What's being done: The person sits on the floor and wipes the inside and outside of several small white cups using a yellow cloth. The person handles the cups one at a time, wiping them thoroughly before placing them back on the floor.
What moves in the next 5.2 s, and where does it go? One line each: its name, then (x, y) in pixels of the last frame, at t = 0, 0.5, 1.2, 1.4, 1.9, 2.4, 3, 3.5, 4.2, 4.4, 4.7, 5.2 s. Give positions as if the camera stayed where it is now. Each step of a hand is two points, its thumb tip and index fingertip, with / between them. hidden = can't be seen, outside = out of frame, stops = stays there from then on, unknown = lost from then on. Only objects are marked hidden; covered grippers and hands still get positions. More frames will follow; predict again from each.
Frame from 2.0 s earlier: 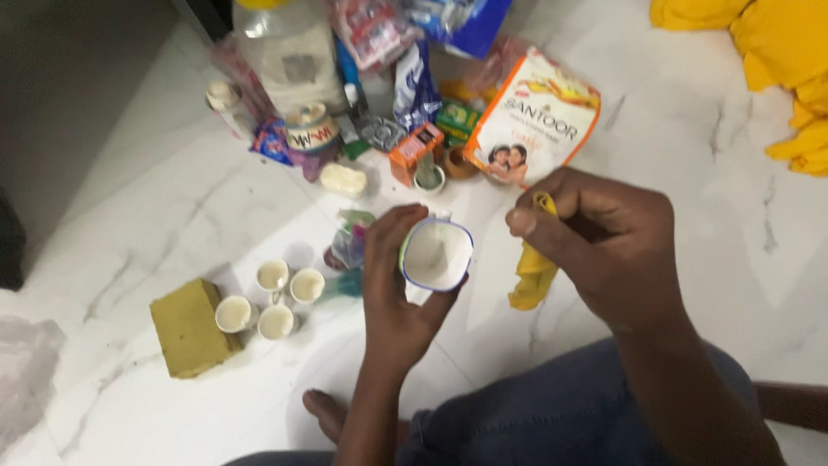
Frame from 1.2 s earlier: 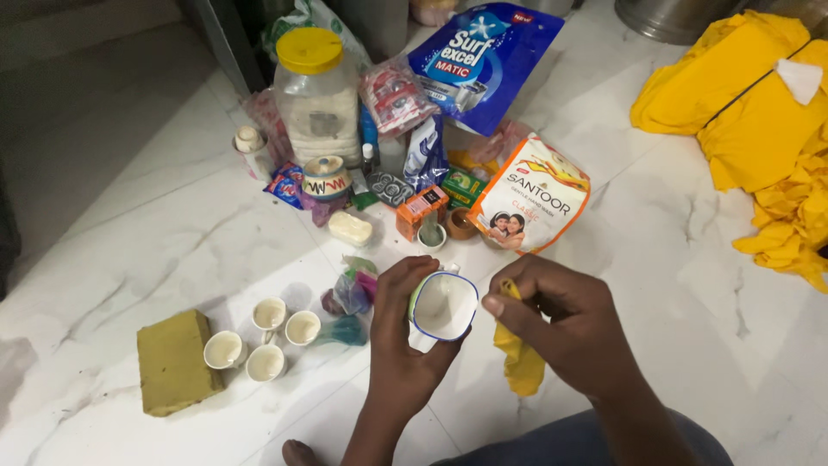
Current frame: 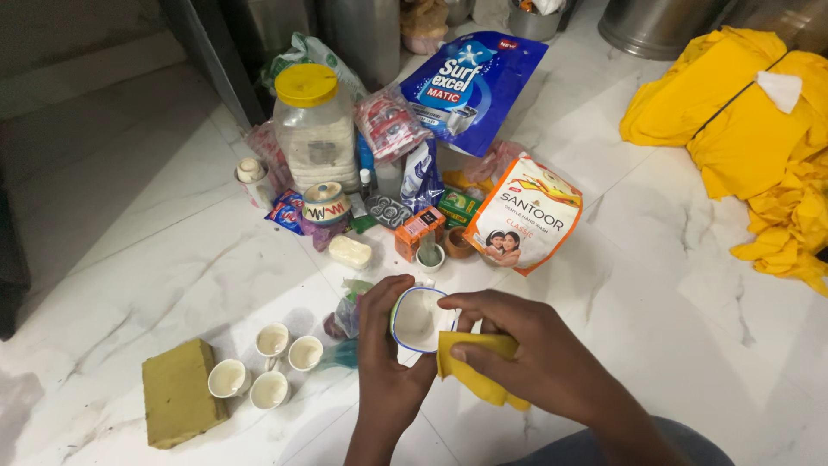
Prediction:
white and green cup with blue rim: (423, 318) (421, 317) (435, 325) (432, 322) (429, 317) (431, 322) (428, 334) (430, 329) (415, 328) (412, 329) (412, 328) (398, 325)
small yellow wiping cloth: (476, 365) (479, 330) (459, 306) (458, 375) (458, 330) (440, 314) (483, 414) (475, 408) (478, 393) (466, 404) (455, 408) (459, 388)
left hand: (440, 348)/(409, 282) (449, 346)/(408, 281) (455, 350)/(440, 291) (450, 356)/(438, 292) (445, 348)/(425, 290) (446, 356)/(431, 294) (430, 359)/(432, 309) (431, 352)/(434, 308) (416, 342)/(426, 309) (418, 339)/(420, 309) (420, 336)/(414, 304) (417, 337)/(388, 302)
right hand: (466, 353)/(446, 300) (477, 320)/(474, 298) (441, 331)/(447, 321) (450, 356)/(433, 338) (440, 332)/(448, 304) (449, 338)/(439, 321) (451, 361)/(438, 343) (430, 351)/(438, 351) (423, 356)/(418, 363) (418, 357)/(415, 362) (417, 358)/(414, 358) (420, 354)/(392, 330)

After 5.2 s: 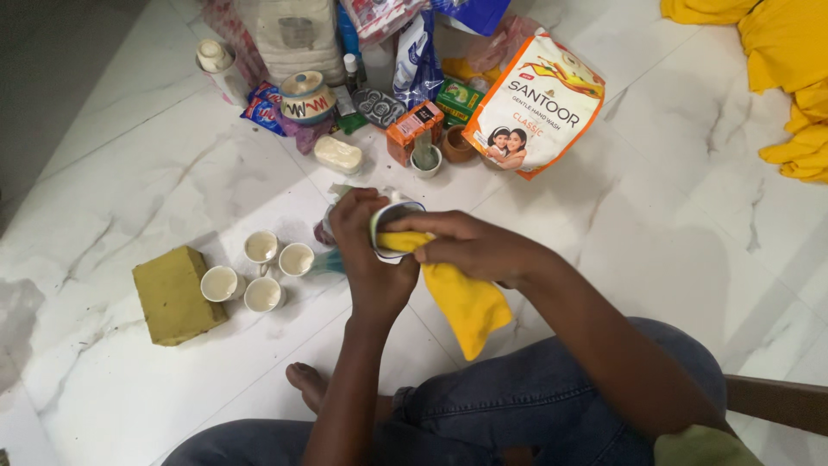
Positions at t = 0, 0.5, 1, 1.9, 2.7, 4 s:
white and green cup with blue rim: (396, 229) (384, 230) (372, 213) (429, 266) (401, 249) (372, 276)
small yellow wiping cloth: (462, 295) (480, 282) (492, 244) (514, 228) (514, 229) (530, 202)
left hand: (417, 242)/(383, 204) (408, 232)/(361, 202) (376, 221)/(363, 193) (474, 266)/(413, 268) (385, 254)/(393, 222) (339, 236)/(392, 253)
right hand: (421, 261)/(389, 234) (451, 242)/(416, 208) (478, 205)/(451, 160) (518, 183)/(498, 139) (516, 181)/(498, 134) (545, 155)/(546, 103)

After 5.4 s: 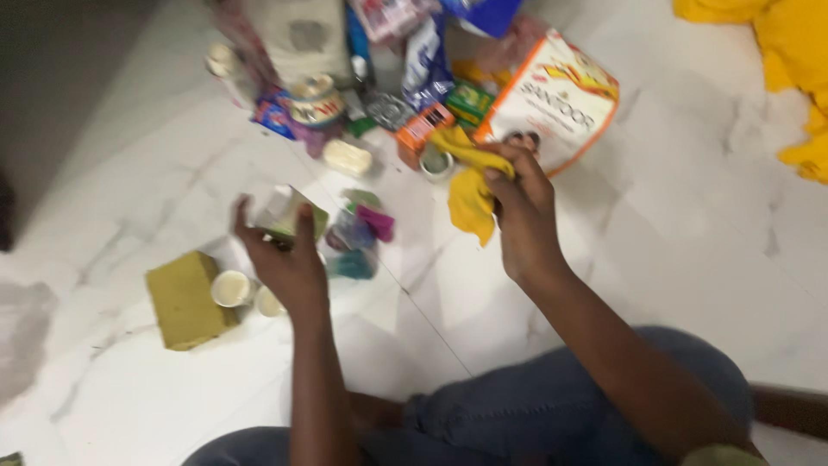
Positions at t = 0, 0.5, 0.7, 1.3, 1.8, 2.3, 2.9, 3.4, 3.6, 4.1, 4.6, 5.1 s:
white and green cup with blue rim: (287, 216) (297, 217) (302, 217) (309, 227) (307, 227) (304, 232) (298, 233) (298, 230) (296, 231) (288, 231) (279, 232) (279, 232)
small yellow wiping cloth: (470, 188) (483, 192) (479, 194) (468, 207) (474, 199) (471, 200) (478, 190) (514, 175) (489, 213) (463, 233) (479, 200) (452, 240)
small brown clay cup: (482, 139) (482, 139) (482, 139) (482, 139) (482, 139) (482, 139) (482, 139) (482, 139) (482, 139) (482, 139) (468, 151) (433, 213)
left hand: (306, 216)/(254, 205) (315, 226)/(307, 223) (315, 233)/(312, 232) (325, 235)/(312, 241) (320, 238)/(310, 242) (323, 239)/(313, 240) (322, 238)/(305, 233) (319, 237)/(308, 226) (321, 236)/(310, 227) (325, 227)/(313, 221) (330, 222)/(323, 210) (413, 209)/(406, 192)
right hand: (489, 173)/(480, 152) (499, 179)/(489, 159) (493, 178)/(484, 156) (480, 190)/(469, 171) (482, 184)/(471, 164) (478, 186)/(468, 169) (494, 171)/(488, 152) (524, 151)/(518, 138) (476, 195)/(472, 185) (459, 212)/(458, 203) (478, 180)/(471, 165) (471, 231)/(455, 227)

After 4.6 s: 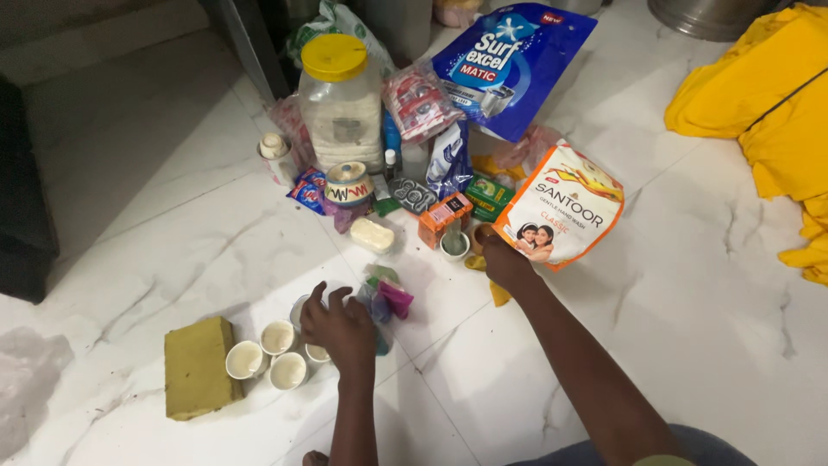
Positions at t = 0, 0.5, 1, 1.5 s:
small yellow wiping cloth: (493, 282) (472, 324) (482, 346) (428, 311)
small brown clay cup: (484, 237) (458, 300) (439, 322) hidden
left hand: (355, 303)/(348, 291) (437, 294)/(430, 277) (411, 286)/(443, 291) (412, 295)/(434, 291)
right hand: (492, 262)/(484, 249) (490, 316)/(475, 311) (488, 327)/(468, 312) (440, 350)/(428, 321)

